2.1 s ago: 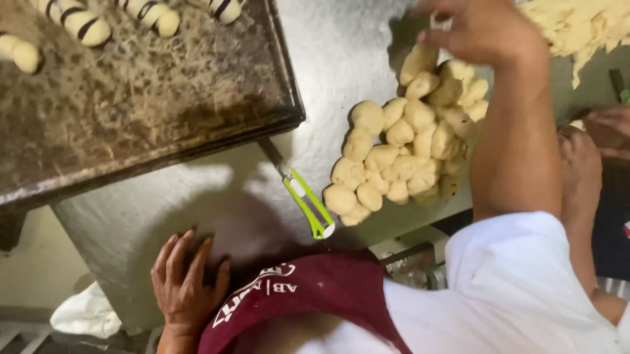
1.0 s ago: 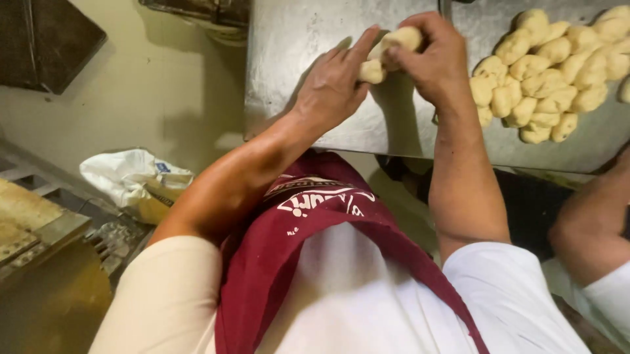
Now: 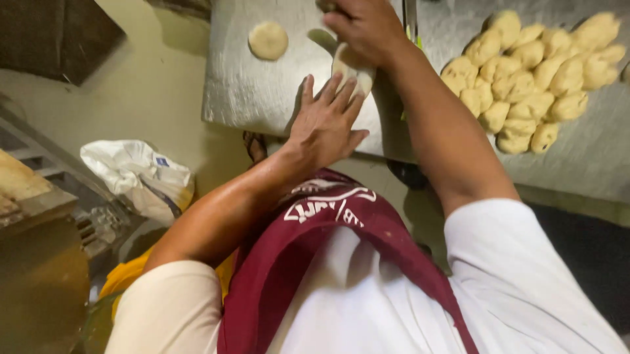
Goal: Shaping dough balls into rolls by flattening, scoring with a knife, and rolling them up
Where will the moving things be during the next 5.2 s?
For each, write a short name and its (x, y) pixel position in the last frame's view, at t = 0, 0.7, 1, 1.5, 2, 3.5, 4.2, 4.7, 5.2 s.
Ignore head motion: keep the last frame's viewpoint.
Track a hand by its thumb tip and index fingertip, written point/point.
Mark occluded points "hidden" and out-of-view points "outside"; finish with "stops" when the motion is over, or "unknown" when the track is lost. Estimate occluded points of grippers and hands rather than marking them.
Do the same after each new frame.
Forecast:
green utility knife: (413, 34) (403, 93) (352, 109) (356, 117) (376, 121) (423, 65) stops
filled dough piece: (352, 69) (355, 72) (353, 71) (352, 70) (357, 74) (353, 81) (355, 121) (348, 105) (351, 84)
left hand: (365, 129)/(364, 87) (332, 99)/(337, 62) (329, 109)/(341, 81) (332, 109)/(344, 69) (347, 112)/(356, 73) (353, 91)/(348, 72) (353, 134)/(353, 111) (338, 111)/(343, 87) (336, 84)/(345, 63)
right hand: (341, 4)/outside (396, 121)/(410, 87) (355, 142)/(359, 95) (358, 154)/(361, 110) (374, 153)/(377, 109) (363, 67)/(362, 68) (362, 132)/(360, 109) (352, 113)/(354, 87) (356, 103)/(362, 68)

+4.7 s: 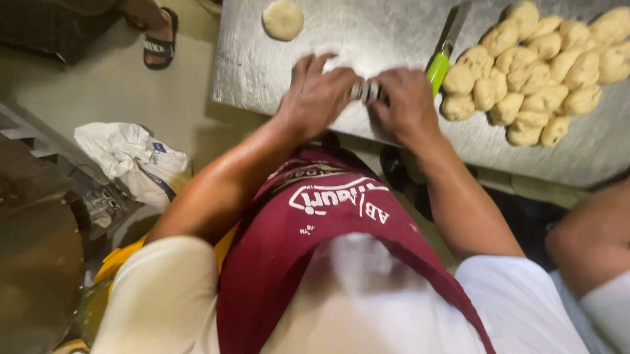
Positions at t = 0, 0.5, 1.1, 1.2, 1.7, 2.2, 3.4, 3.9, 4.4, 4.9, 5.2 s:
green utility knife: (442, 59) (442, 59) (442, 59) (442, 59) (442, 59) (442, 59) (440, 38) (342, 105) (348, 105) (358, 128) (369, 116)
filled dough piece: (366, 91) (371, 71) outside outside outside stops
filled dough piece: (282, 20) (282, 20) (282, 20) (282, 20) (282, 20) (350, 54) (351, 46) (350, 53) stops
left hand: (355, 98)/(363, 73) (355, 70)/(367, 48) (263, 49)/outside (233, 18)/outside outside (313, 77)/(321, 41) (368, 119)/(370, 49) (316, 79)/(330, 56) (328, 84)/(343, 51) (341, 82)/(351, 47) (351, 88)/(358, 53)
right hand: (368, 101)/(373, 74) (373, 92)/(382, 55) (360, 24)/outside outside outside (351, 37)/(358, 18) (441, 57)/(448, 51) (344, 86)/(354, 44) (346, 89)/(359, 49) (356, 111)/(364, 70) (364, 107)/(371, 69)

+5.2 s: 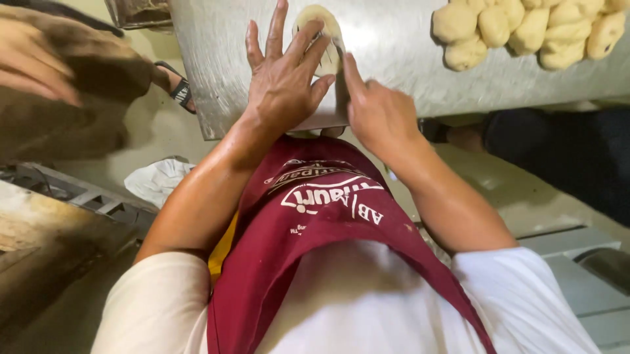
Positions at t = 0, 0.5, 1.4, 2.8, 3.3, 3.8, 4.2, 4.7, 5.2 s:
green utility knife: (360, 98) (392, 69) outside stops
filled dough piece: (318, 39) (326, 44) (329, 60) (328, 73) (318, 68) outside outside outside hidden
filled dough piece: hidden hidden hidden hidden hidden hidden hidden outside (299, 29)
left hand: (330, 76)/(326, 35) (329, 56)/(322, 20) (318, 38)/(314, 54) (318, 75)/(325, 57) (259, 84)/(235, 32) (129, 31)/outside (206, 20)/outside (283, 77)/(276, 51) (326, 86)/(321, 45)
right hand: (352, 91)/(346, 48) (391, 46)/(379, 7) (330, 31)/(335, 41) (332, 84)/(336, 61) (323, 75)/(316, 50) outside outside outside (292, 8)/outside

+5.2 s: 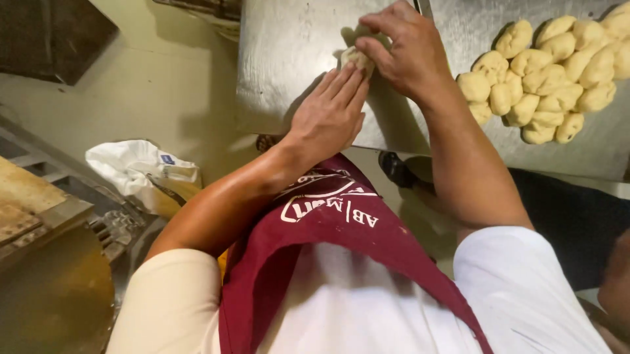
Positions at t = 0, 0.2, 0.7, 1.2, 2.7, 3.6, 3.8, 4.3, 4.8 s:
green utility knife: (423, 8) (423, 8) (454, 41) (454, 97) (366, 114) (377, 111) (375, 120) (414, 100) (437, 52)
filled dough piece: (356, 62) (336, 62) (360, 62) (360, 64) (356, 68) (357, 70) (355, 70) (358, 65) (354, 62)
left hand: (362, 114)/(368, 79) (363, 111)/(364, 83) (384, 111)/(371, 53) (333, 86)/(325, 40) (336, 99)/(345, 65) (351, 91)/(361, 68) (354, 90)/(360, 61) (358, 84)/(364, 53) (368, 76)/(354, 54)
right hand: (356, 44)/(358, 23) (322, 28)/(331, 4) (418, 49)/(432, 20) (414, 110)/(422, 70) (358, 134)/(363, 89) (369, 131)/(378, 85) (370, 139)/(379, 94) (411, 115)/(421, 69) (365, 53)/(361, 50)

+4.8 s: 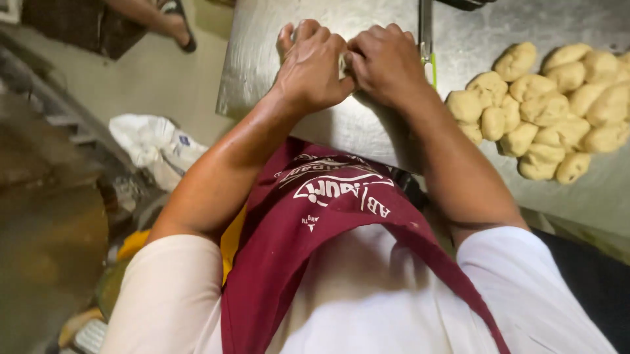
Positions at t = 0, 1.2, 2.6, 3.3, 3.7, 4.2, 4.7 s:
filled dough piece: (346, 65) (347, 93) (356, 47) outside outside hidden hidden
filled dough piece: hidden hidden hidden hidden (526, 52) (361, 64) (358, 70)
left hand: (348, 78)/(340, 55) (335, 114)/(336, 85) (255, 72)/(253, 30) (235, 20)/outside (302, 83)/(311, 59) (356, 124)/(369, 92) (367, 132)/(376, 86)
right hand: (348, 54)/(348, 52) (338, 113)/(346, 86) (345, 31)/(349, 14) (552, 19)/(562, 8) (525, 52)/(524, 39) (360, 18)/(378, 36) unknown

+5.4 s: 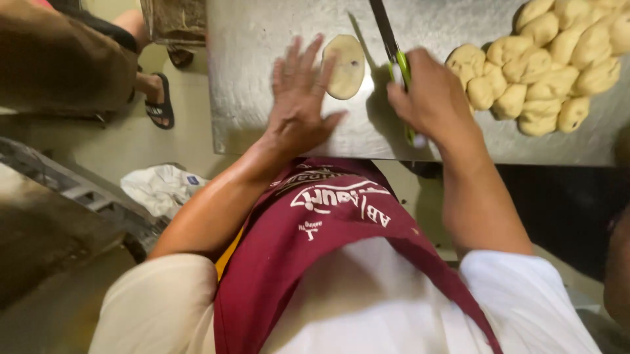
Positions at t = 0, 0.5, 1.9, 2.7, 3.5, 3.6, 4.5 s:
green utility knife: (399, 69) (338, 120) (366, 110) (414, 76) stops
filled dough piece: (343, 67) (340, 66) (342, 67) (348, 78) (353, 123) (349, 117) (345, 92)
left hand: (346, 113)/(336, 53) (319, 109)/(325, 73) (348, 108)/(348, 61) (341, 51)/(333, 66) (351, 141)/(349, 106) (345, 138)/(348, 100) (342, 99)/(342, 71)
right hand: (392, 86)/(404, 67) (344, 140)/(344, 95) (368, 130)/(367, 88) (348, 49)/(348, 53) (355, 142)/(356, 107) (349, 140)/(356, 105) (347, 100)/(354, 75)

